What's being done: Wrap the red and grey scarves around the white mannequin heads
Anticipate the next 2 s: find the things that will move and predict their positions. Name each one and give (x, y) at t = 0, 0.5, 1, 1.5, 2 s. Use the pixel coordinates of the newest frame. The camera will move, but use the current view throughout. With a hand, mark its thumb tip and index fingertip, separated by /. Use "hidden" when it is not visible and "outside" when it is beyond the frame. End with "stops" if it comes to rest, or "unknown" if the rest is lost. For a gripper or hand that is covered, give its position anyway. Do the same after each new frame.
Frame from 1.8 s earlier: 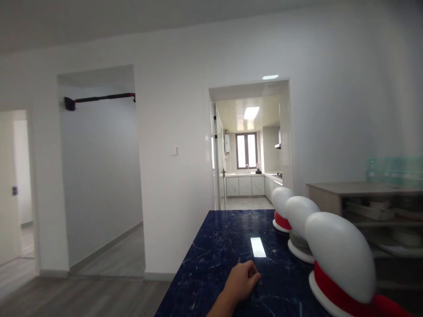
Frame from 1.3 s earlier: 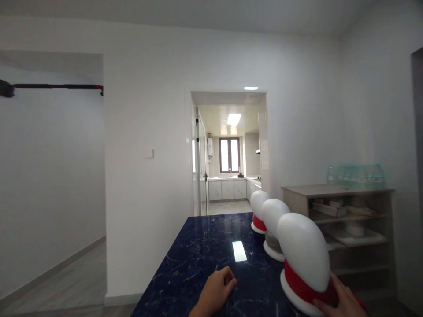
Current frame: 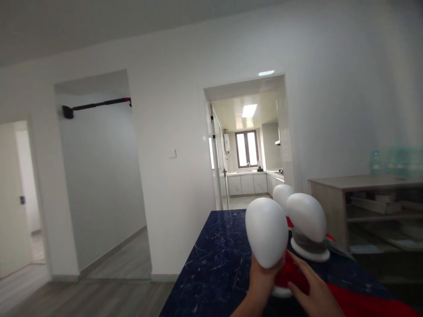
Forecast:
white mannequin head: (266, 235) (218, 212) (222, 209) (242, 205) (228, 203)
deep red scarf: (295, 276) (265, 248) (275, 239) (286, 245) (280, 242)
left hand: (284, 262)/(266, 242) (227, 226)/(216, 217) (231, 223)/(219, 215) (250, 218)/(239, 211) (238, 214)/(226, 207)
right hand: (292, 279)/(287, 253) (292, 263)/(293, 266) (302, 248)/(298, 254) (299, 249)/(288, 239) (292, 254)/(282, 244)

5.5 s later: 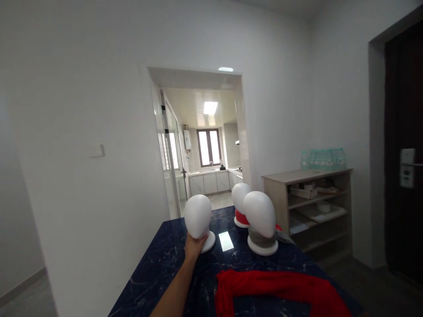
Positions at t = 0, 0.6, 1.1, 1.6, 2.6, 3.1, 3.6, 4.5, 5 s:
white mannequin head: (198, 218) (194, 224) (194, 224) (194, 224) (194, 224) (194, 224) (194, 224) (196, 223) (188, 220)
deep red scarf: hidden (257, 272) (220, 252) outside outside (148, 296) (173, 262) (230, 282) (229, 284)
left hand: (204, 236)/(193, 231) outside/(278, 289) (192, 258)/(192, 260) (227, 264)/(217, 241) (185, 284)/(185, 295) (172, 236)/(172, 236) (183, 273)/(181, 264) (204, 253)/(188, 239) (196, 241)/(187, 234)

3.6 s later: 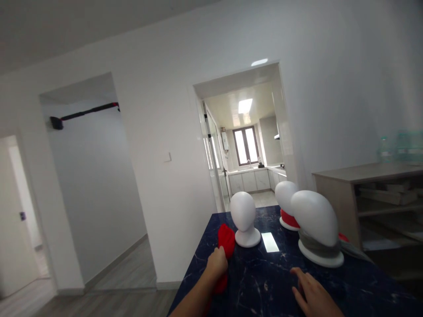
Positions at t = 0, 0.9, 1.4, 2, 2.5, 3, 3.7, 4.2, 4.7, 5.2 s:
white mannequin head: (243, 214) (242, 216) (235, 213) (205, 221) stops
deep red scarf: (225, 247) (281, 279) (280, 281) (279, 282) (278, 280) (277, 278) (253, 269) (239, 263) (237, 260) (237, 260)
left hand: (235, 258)/(232, 250) (251, 245)/(235, 230) (242, 233)/(234, 225) (213, 240)/(205, 234) (210, 248)/(205, 238) (210, 249)/(203, 241) unknown
right hand: (296, 288)/(290, 273) (271, 261)/(276, 262) (269, 263)/(272, 253) (267, 264)/(270, 253) (268, 264)/(268, 255) (270, 258)/(269, 260) unknown

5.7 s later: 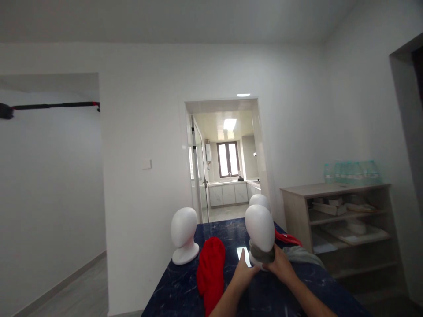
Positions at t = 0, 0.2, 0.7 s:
white mannequin head: (260, 230) (258, 230) (239, 240)
grey scarf: (288, 254) (290, 253) (290, 263)
left hand: (261, 268)/(246, 247) (262, 258)/(249, 241) (247, 262)/(232, 250)
right hand: (265, 262)/(267, 242) (264, 262)/(265, 242) (255, 274)/(248, 257)

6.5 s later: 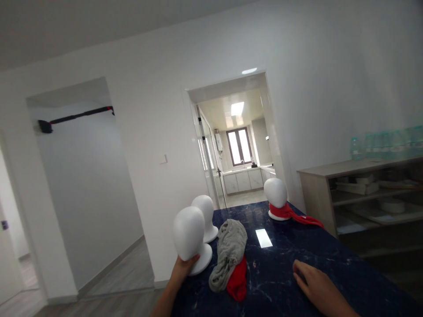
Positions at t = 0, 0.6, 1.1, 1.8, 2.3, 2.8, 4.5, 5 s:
white mannequin head: (276, 195) (276, 195) (276, 195) (276, 195) (276, 195) (272, 197) (265, 222) (265, 221)
coral red scarf: (290, 214) (290, 214) (290, 214) (290, 214) (285, 211) (281, 218) hidden (305, 259)
left hand: (201, 252)/(192, 245) (201, 254)/(194, 248) (207, 286)/(200, 272) (271, 269)/(273, 260) (276, 281)/(276, 270) (268, 267)/(265, 251) (272, 260)/(255, 238) (294, 289)/(286, 269)
right hand: (297, 273)/(296, 278) (297, 273)/(297, 278) (297, 272)/(295, 275) (295, 225)/(292, 222) (284, 215)/(287, 208) (281, 219)/(280, 218) unknown

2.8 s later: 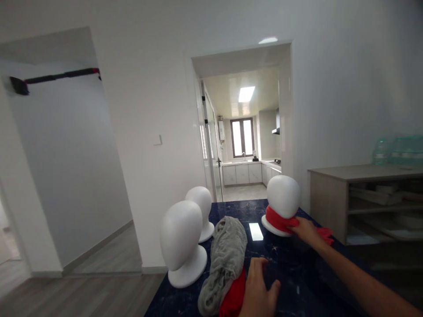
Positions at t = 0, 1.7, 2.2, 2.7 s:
white mannequin head: (283, 199) (272, 228) (279, 233) (279, 233)
coral red scarf: (290, 224) hidden (350, 310) (301, 307)
left hand: (273, 287)/(270, 265) (277, 276)/(257, 244) outside/(304, 302) outside

